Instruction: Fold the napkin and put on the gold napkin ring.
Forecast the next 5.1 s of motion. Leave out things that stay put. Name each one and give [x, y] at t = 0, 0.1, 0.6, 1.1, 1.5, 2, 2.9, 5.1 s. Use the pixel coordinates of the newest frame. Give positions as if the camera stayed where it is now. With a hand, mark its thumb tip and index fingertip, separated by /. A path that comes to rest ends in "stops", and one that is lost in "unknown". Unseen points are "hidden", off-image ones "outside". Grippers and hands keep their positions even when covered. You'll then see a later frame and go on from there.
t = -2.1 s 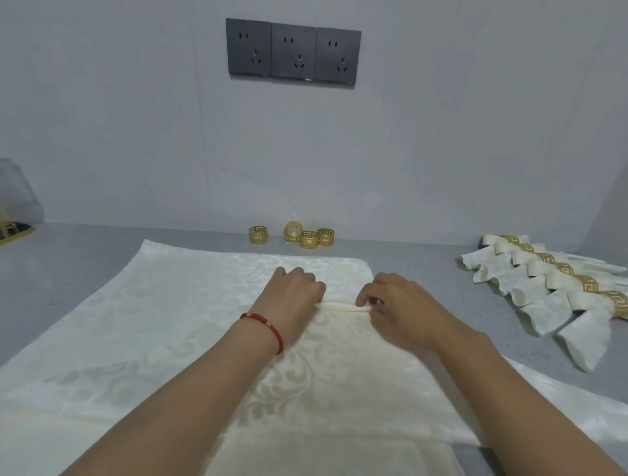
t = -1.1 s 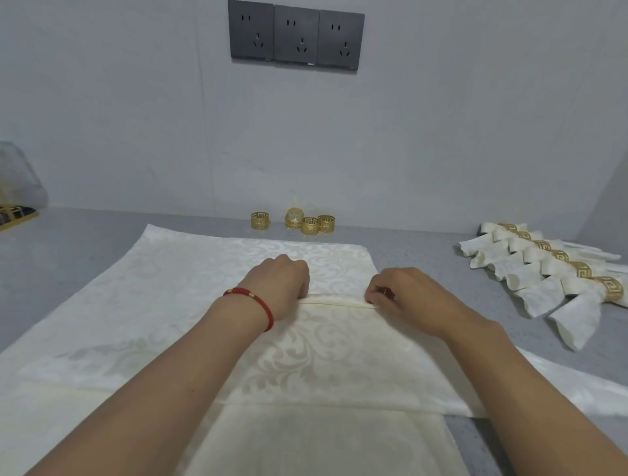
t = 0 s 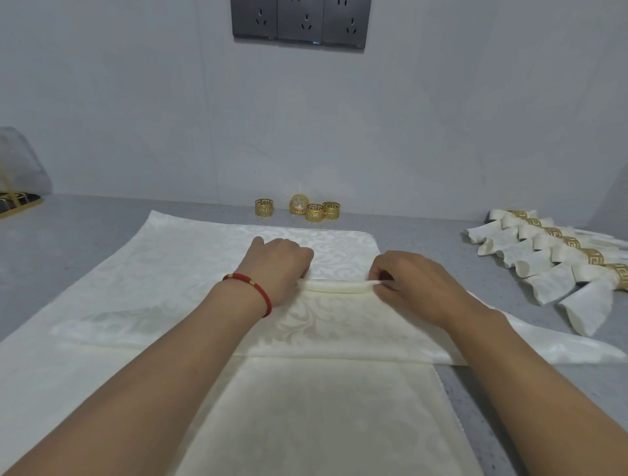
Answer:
cream patterned cloth napkin: [334, 319] [334, 320] [333, 319] [333, 320] [333, 311] [332, 312] [331, 317] [301, 348]
left hand: [289, 272]/[301, 272] [285, 281]/[301, 279] [291, 278]/[301, 276] [291, 296]/[299, 289] [283, 295]/[297, 290] [290, 302]/[298, 290] [292, 315]/[296, 302] [271, 336]/[292, 343]
right hand: [382, 283]/[377, 284] [387, 289]/[375, 288] [374, 286]/[373, 287] [374, 294]/[367, 291] [380, 293]/[371, 294] [370, 300]/[367, 300] [366, 307]/[367, 306] [308, 323]/[318, 281]

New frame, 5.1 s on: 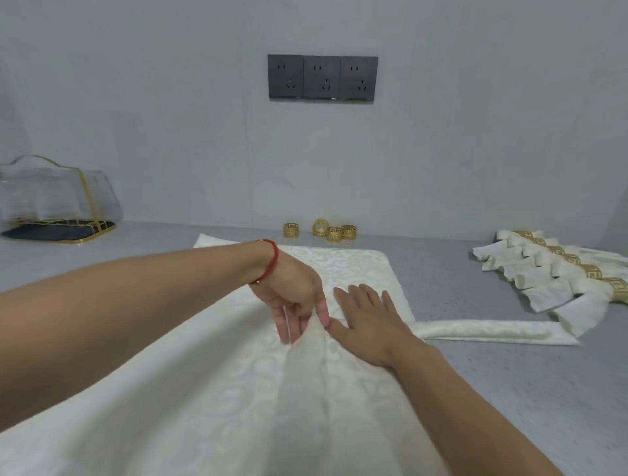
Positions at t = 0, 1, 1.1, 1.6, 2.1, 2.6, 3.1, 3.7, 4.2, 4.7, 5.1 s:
cream patterned cloth napkin: [322, 339] [367, 331] [367, 330] [382, 339] [358, 332] [360, 326] [353, 320] [359, 312] [359, 314] [369, 312] [310, 271]
left hand: [299, 325]/[314, 332] [345, 329]/[327, 323] [345, 328]/[328, 321] [346, 327]/[327, 322] [341, 323]/[328, 323] [350, 323]/[340, 313] [351, 312]/[342, 303] [355, 313]/[350, 309] [356, 320]/[352, 305] [352, 316]/[354, 298] [282, 273]/[278, 264]
right hand: [327, 317]/[336, 288] [387, 323]/[399, 320] [386, 316]/[392, 304] [388, 336]/[384, 330] [366, 324]/[375, 318] [363, 304]/[378, 307] [367, 320]/[362, 310] [363, 315]/[353, 300] [365, 316]/[364, 308] [391, 287]/[385, 292] [351, 263]/[360, 280]

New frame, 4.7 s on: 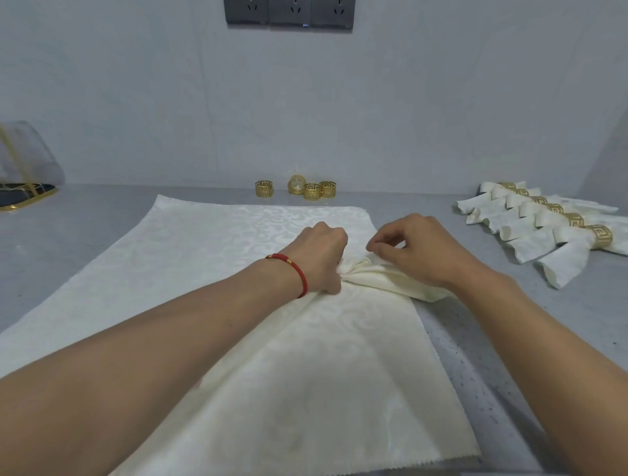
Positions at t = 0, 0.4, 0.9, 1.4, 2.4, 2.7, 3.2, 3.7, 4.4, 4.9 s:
cream patterned cloth napkin: [351, 272] [284, 230] [257, 221] [260, 220] [284, 227] [294, 232] [307, 232] [312, 225] [325, 236] [325, 239]
gold napkin ring: [312, 191] [312, 191] [307, 190] [350, 173] [349, 236] [345, 246] [327, 234] [331, 225] [347, 235] [347, 238]
left hand: [332, 277]/[334, 258] [253, 234]/[248, 224] [233, 240]/[228, 229] [234, 236]/[228, 227] [261, 242]/[253, 234] [273, 246]/[268, 235] [286, 248]/[286, 237] [286, 236]/[288, 231] [294, 244]/[295, 246] [299, 249]/[298, 249]
right hand: [375, 243]/[368, 249] [330, 220]/[341, 238] [311, 204]/[307, 207] [349, 181]/[351, 153] [347, 248]/[353, 226] [342, 268]/[350, 239] [323, 249]/[335, 228] [340, 213]/[337, 233] [343, 231]/[341, 234] [341, 233]/[338, 235]

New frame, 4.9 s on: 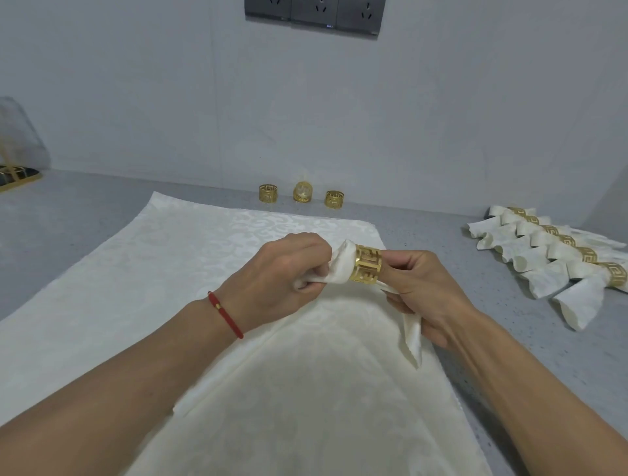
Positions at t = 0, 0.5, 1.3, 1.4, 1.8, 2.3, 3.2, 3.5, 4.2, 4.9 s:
cream patterned cloth napkin: [341, 263] [327, 270] [319, 288] [319, 287] [342, 260] [351, 268] [382, 236] [449, 260] [587, 306] [575, 293]
gold napkin ring: [366, 265] [346, 269] [332, 262] [332, 260] [317, 259] [335, 267] [436, 237] [619, 282] outside outside
left hand: [311, 272]/[311, 272] [356, 280]/[355, 258] [331, 265]/[338, 252] [331, 266]/[338, 253] [328, 272]/[324, 248] [327, 275]/[331, 245] [380, 240]/[379, 225] [476, 266]/[466, 258] outside [595, 275]/[595, 264]
right hand: [361, 259]/[355, 260] [343, 273]/[342, 271] [353, 264]/[349, 258] [352, 265]/[350, 258] [362, 256]/[360, 244] [362, 249]/[361, 256] [426, 220]/[406, 234] [548, 251]/[538, 261] outside outside

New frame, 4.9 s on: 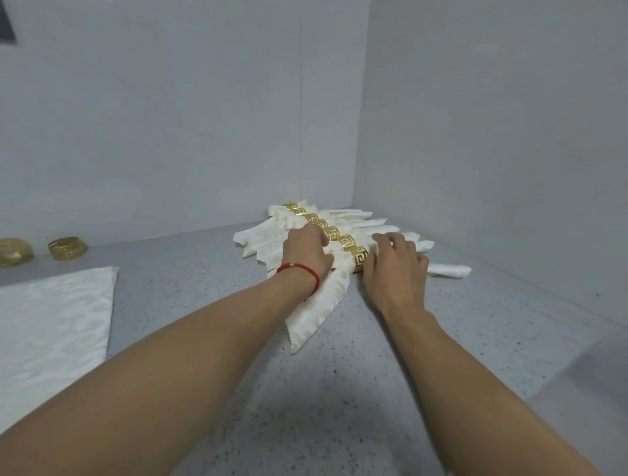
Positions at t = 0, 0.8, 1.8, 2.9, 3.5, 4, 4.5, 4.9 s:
gold napkin ring: [358, 258] [309, 301] [309, 301] hidden hidden hidden hidden hidden
cream patterned cloth napkin: [44, 329] [44, 329] outside outside outside outside outside outside
left hand: [324, 253]/[324, 243] outside outside outside outside outside outside outside
right hand: [377, 253]/[377, 241] outside outside outside outside outside outside outside

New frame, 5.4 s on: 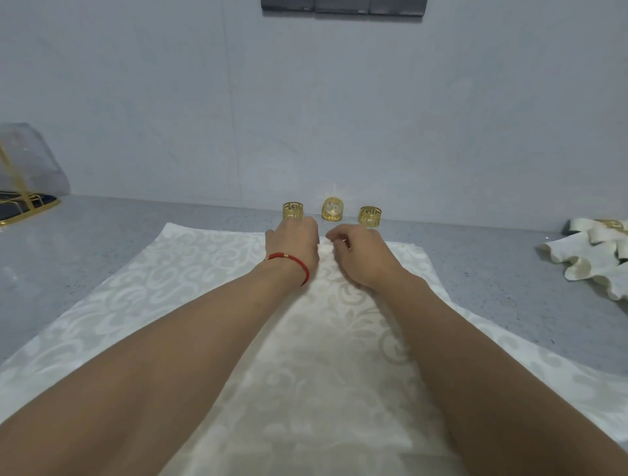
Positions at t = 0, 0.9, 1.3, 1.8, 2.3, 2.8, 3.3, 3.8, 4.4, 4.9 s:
cream patterned cloth napkin: [324, 348] [318, 354] [321, 356] [320, 354] [318, 358] [319, 358] [316, 361] [318, 359] [321, 358] [319, 366]
left hand: [305, 242]/[313, 239] [303, 247]/[316, 247] [300, 249]/[312, 250] [298, 257]/[304, 256] [295, 262]/[305, 268] [287, 261]/[302, 261] [283, 271]/[298, 265] [265, 279]/[292, 278] [271, 287]/[277, 292] [253, 302]/[280, 306]
right hand: [342, 241]/[330, 236] [336, 249]/[329, 254] [347, 253]/[330, 256] [337, 261]/[333, 260] [339, 264]/[337, 272] [347, 275]/[343, 269] [344, 281]/[342, 276] [363, 288]/[352, 281] [363, 290]/[355, 286] [370, 306]/[367, 311]

